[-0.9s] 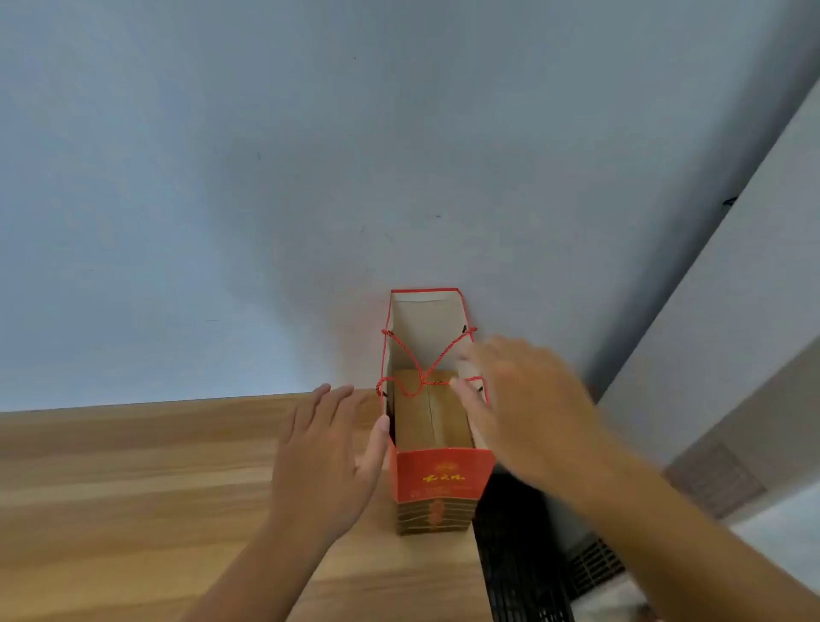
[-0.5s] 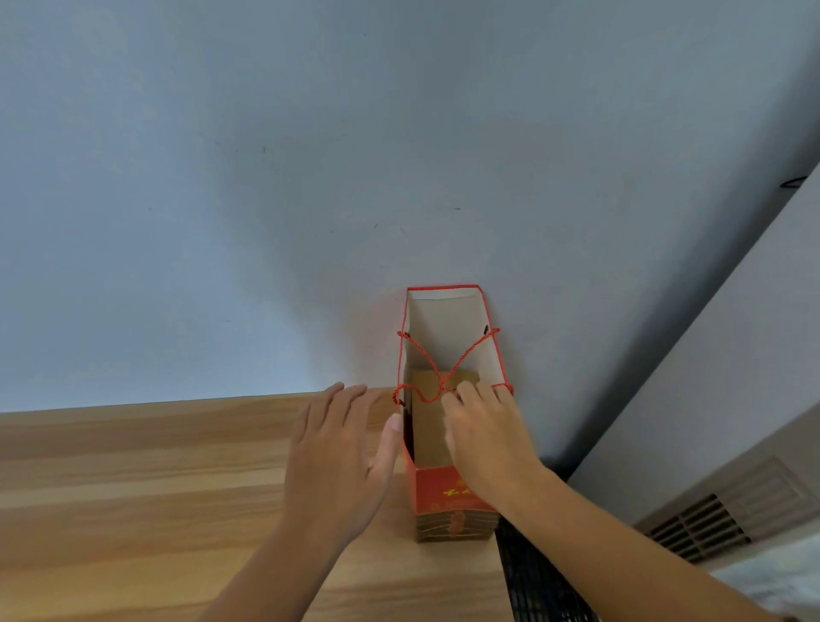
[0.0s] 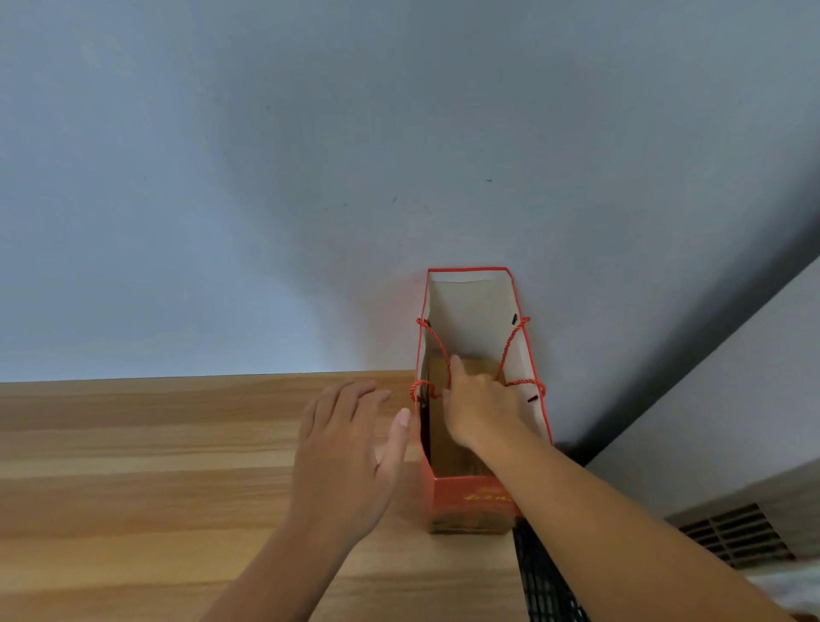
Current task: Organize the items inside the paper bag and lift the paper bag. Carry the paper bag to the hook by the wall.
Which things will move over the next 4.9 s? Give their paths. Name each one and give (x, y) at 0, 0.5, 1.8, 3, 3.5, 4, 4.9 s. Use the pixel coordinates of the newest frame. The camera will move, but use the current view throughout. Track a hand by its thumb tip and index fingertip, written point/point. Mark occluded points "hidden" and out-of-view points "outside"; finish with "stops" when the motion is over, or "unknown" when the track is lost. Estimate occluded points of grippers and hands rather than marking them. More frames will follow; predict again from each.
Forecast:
red paper gift bag: (477, 404) (477, 402) (384, 448) hidden hidden hidden hidden
left hand: (400, 417)/(385, 404) (386, 422)/(376, 414) (422, 352)/(400, 321) unknown
right hand: (451, 399)/(459, 355) (451, 376)/(482, 338) (392, 318)/(356, 267) unknown

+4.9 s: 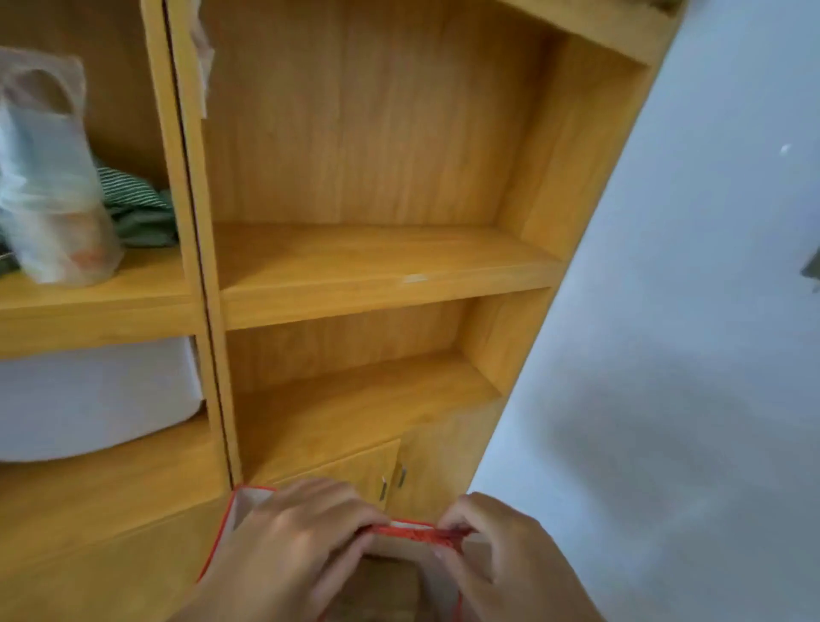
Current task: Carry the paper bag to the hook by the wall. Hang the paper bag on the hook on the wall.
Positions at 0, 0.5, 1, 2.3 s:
red paper gift bag: (384, 577) (565, 500) (689, 447) (731, 351)

